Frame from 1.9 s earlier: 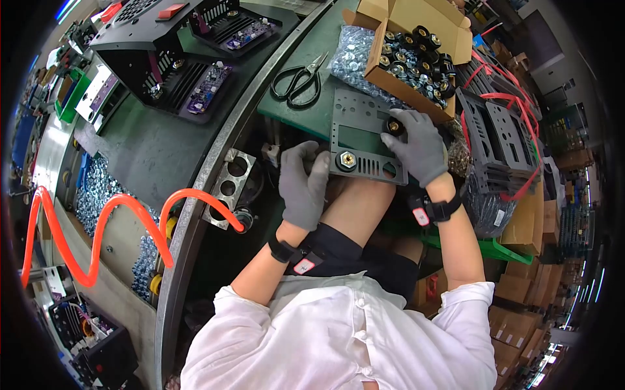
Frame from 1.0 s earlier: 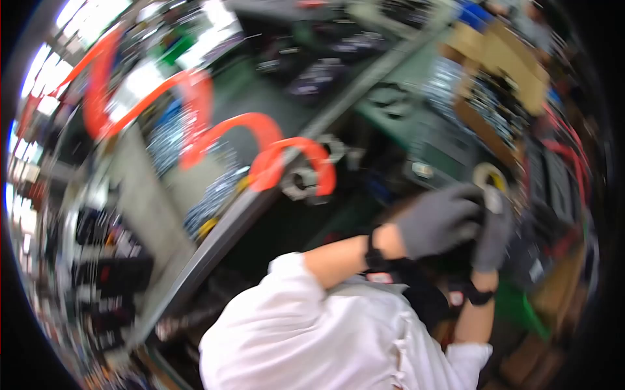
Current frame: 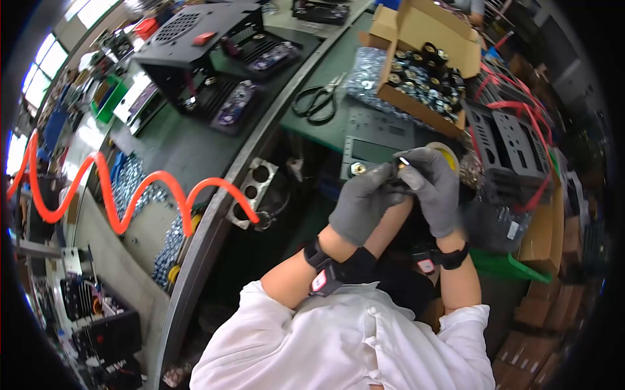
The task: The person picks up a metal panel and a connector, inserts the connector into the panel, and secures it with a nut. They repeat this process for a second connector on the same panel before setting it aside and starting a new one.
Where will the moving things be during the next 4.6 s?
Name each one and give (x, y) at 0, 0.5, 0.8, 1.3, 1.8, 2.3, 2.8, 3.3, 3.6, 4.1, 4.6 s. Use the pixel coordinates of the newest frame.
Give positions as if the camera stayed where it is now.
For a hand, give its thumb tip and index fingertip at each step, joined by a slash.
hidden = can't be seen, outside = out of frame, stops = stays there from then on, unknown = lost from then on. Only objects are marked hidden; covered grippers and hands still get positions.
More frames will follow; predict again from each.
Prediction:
grey metal panel: (376, 138) (376, 138) (376, 138) (380, 157) (381, 160) (386, 161) (393, 162) (391, 163) (386, 164) (393, 164) (400, 167)
black and brass connector: (395, 171) (383, 205) (397, 183) (401, 191) (402, 199) (412, 207) (418, 210) (419, 207) (422, 211) (426, 208) (432, 210)
silver hex nut: (403, 163) (435, 168) (400, 191) (409, 205) (412, 206) (416, 207) (420, 209) (421, 206) (425, 210) (432, 208) (436, 210)
left hand: (380, 167)/(399, 165) (370, 200)/(380, 202) (391, 197)/(400, 188) (382, 202)/(404, 193) (395, 220)/(404, 216) (400, 230)/(407, 219) (410, 228)/(415, 218) (408, 234)/(415, 222) (413, 235)/(418, 229) (418, 229)/(424, 213) (421, 232)/(428, 220)
right hand: (406, 170)/(406, 156) (428, 182)/(432, 174) (396, 203)/(407, 191) (400, 216)/(413, 205) (406, 207)/(412, 196) (416, 214)/(417, 195) (426, 217)/(425, 198) (418, 220)/(423, 199) (427, 203)/(439, 209) (441, 212)/(445, 196) (436, 221)/(441, 204)

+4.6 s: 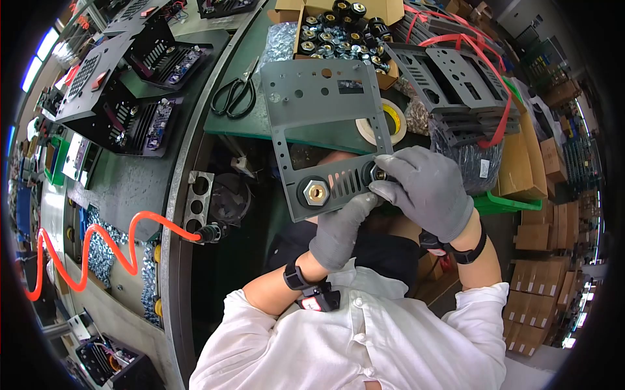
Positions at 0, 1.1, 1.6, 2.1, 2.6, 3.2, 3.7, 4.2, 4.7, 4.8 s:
grey metal panel: (327, 136) (343, 124) (457, 128) hidden hidden hidden hidden hidden hidden hidden
grey metal panel: hidden hidden hidden hidden hidden hidden (428, 72) (431, 71) (318, 144) (302, 138)
black and brass connector: (376, 174) (403, 174) (479, 198) hidden hidden hidden hidden hidden hidden hidden
silver hex nut: (378, 174) (404, 175) (479, 198) hidden hidden hidden hidden hidden hidden hidden
left hand: (369, 201)/(375, 185) (398, 201)/(389, 184) (466, 214)/(463, 200) (449, 245)/(453, 218) (144, 317)/(132, 317) (156, 336)/(153, 335) (123, 329)/(122, 328) (358, 166)/(355, 147) (270, 168)/(278, 149) (268, 160)/(278, 151)
right hand: (382, 185)/(381, 165) (446, 205)/(444, 183) (482, 233)/(498, 211) (539, 154)/(552, 133) (476, 140)/(484, 118) (427, 129)/(412, 110) (430, 149)/(428, 137) (434, 118)/(438, 100) (397, 153)/(393, 131) (391, 136)/(391, 112)

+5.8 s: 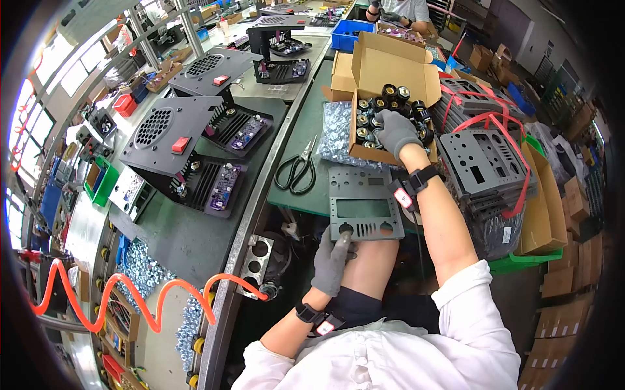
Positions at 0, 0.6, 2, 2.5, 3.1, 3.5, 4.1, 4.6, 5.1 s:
grey metal panel: (364, 203) (341, 205) (341, 205) (341, 205) (341, 205) (341, 205) (350, 202) stops
black and brass connector: (377, 121) (380, 125) (354, 238) (330, 224) (340, 223) (334, 227) (347, 232) (352, 232) (353, 235)
silver hex nut: hidden hidden (352, 234) (334, 220) (346, 219) (341, 223) (354, 217) (359, 224) (357, 232)
left hand: (345, 234)/(344, 225) (329, 236)/(304, 213) (360, 253)/(352, 234) (308, 228)/(329, 221) (321, 226)/(340, 218) (318, 230)/(341, 223) (328, 236)/(344, 230) (335, 236)/(355, 229) (334, 234)/(358, 229)
right hand: (378, 130)/(377, 124) (380, 125)/(382, 119) (363, 226)/(359, 224) (357, 214)/(361, 184) (353, 224)/(356, 204) (345, 236)/(349, 218) (353, 227)/(358, 218) (358, 235)/(363, 223) (359, 244)/(363, 229)

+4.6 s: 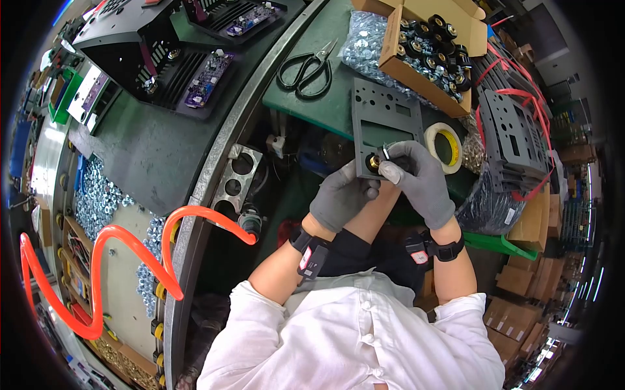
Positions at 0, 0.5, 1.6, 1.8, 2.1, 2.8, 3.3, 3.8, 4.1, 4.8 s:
black and brass connector: hidden hidden hidden hidden hidden hidden (448, 23) (414, 82) (370, 152) (420, 175)
silver hex nut: (386, 154) (381, 163) (375, 169) (374, 168) (371, 163) (363, 158) stops
left hand: (349, 162)/(373, 159) (351, 160)/(379, 159) (356, 173)/(376, 170) (356, 172)/(377, 171) (352, 165)/(373, 165) (333, 154)/(355, 158) (306, 167)/(317, 164) (329, 176)/(326, 155) (359, 178)/(340, 137) (419, 202)/(414, 176)
right hand: (385, 168)/(389, 154) (382, 179)/(388, 161) (393, 163)/(391, 160) (404, 187)/(389, 175) (397, 181)/(387, 166) unknown

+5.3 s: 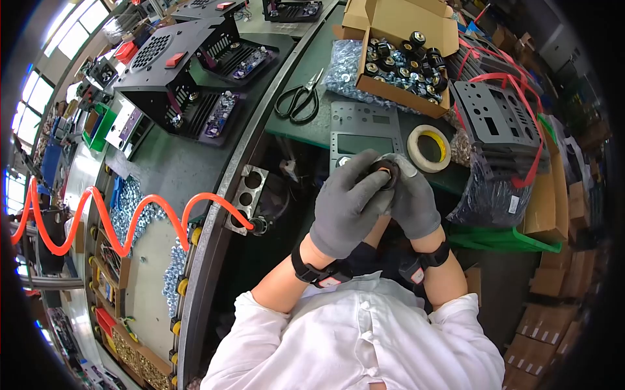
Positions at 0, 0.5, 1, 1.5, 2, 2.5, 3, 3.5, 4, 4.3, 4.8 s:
grey metal panel: (365, 134) (365, 134) (365, 134) (365, 134) (365, 134) (365, 134) (369, 144) (375, 149) (375, 146) (379, 147) (385, 155)
black and brass connector: (343, 162) (343, 162) (343, 162) (343, 162) (343, 162) (343, 162) (351, 170) (354, 176) (359, 191) (365, 199) (377, 226)
black and brass connector: (385, 174) (370, 158) (377, 143) (373, 143) (375, 180) (390, 175) (394, 177) (401, 181) (406, 188) (409, 190) (426, 199)
silver hex nut: (346, 166) (346, 166) (346, 166) (346, 166) (346, 166) (346, 166) (351, 171) (355, 177) (361, 194) (367, 202) (378, 230)
silver hex nut: (379, 160) (376, 157) (382, 141) (415, 137) (391, 174) (396, 180) (402, 185) (404, 185) (405, 184) (413, 188) (428, 196)
left hand: (386, 194)/(384, 173) (351, 156)/(371, 152) (348, 141)/(371, 136) (351, 139)/(373, 135) (359, 178)/(375, 177) (372, 183)/(386, 173) (375, 189)/(393, 176) (388, 194)/(399, 192) (396, 212)/(401, 203) (404, 216)/(408, 205) (415, 227)/(419, 210)
right hand: (404, 158)/(379, 162) (397, 143)/(402, 117) (382, 146)/(397, 114) (400, 147)/(408, 131) (391, 189)/(398, 171) (391, 191)/(400, 177) (394, 200)/(405, 187) (404, 192)/(410, 177) (407, 194)/(410, 170) (414, 198)/(412, 169) (435, 182)/(441, 180)

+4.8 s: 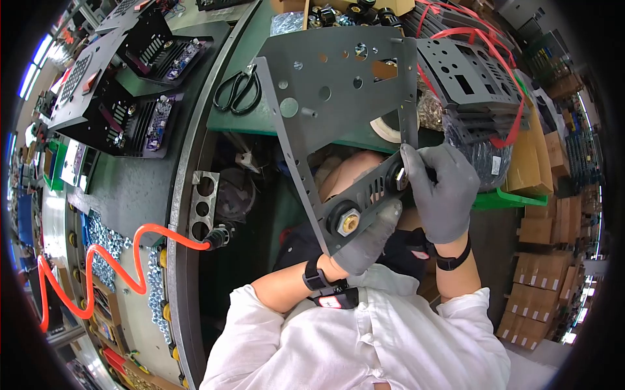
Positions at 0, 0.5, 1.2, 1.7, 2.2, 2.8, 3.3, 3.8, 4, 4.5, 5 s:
grey metal panel: (342, 135) (422, 118) (569, 179) (577, 145) hidden hidden hidden hidden hidden hidden hidden
grey metal panel: (464, 71) (464, 71) (464, 71) (464, 71) (464, 71) (386, 73) (321, 126) (325, 122) (328, 125) (333, 127) (324, 128)
black and brass connector: (346, 220) (342, 205) (448, 210) hidden hidden hidden hidden hidden hidden hidden hidden
black and brass connector: (398, 176) (406, 172) (485, 198) hidden hidden hidden hidden hidden hidden hidden hidden
black and brass connector: hidden hidden hidden hidden hidden hidden outside outside outside outside (331, 91)
silver hex nut: (348, 222) (343, 206) (448, 211) hidden hidden hidden hidden hidden hidden hidden hidden
silver hex nut: (401, 176) (407, 173) (486, 198) hidden hidden hidden hidden hidden hidden hidden hidden
left hand: (391, 211)/(392, 190) (401, 197)/(399, 177) (458, 226)/(467, 197) (490, 244)/(498, 216) (428, 110)/(420, 78) (427, 132)/(417, 97) (320, 127)/(335, 114) (310, 156)/(304, 137) (314, 160)/(307, 143) (310, 155)/(306, 141) (310, 154)/(305, 138)
right hand: (407, 159)/(414, 155) (436, 205)/(432, 170) (489, 238)/(510, 208) (551, 161)/(557, 157) (546, 148)/(552, 139) (479, 109)/(487, 75) (420, 109)/(409, 114) (349, 37)/(369, 10) (353, 5)/outside (341, 1)/outside (325, 97)/(324, 75)

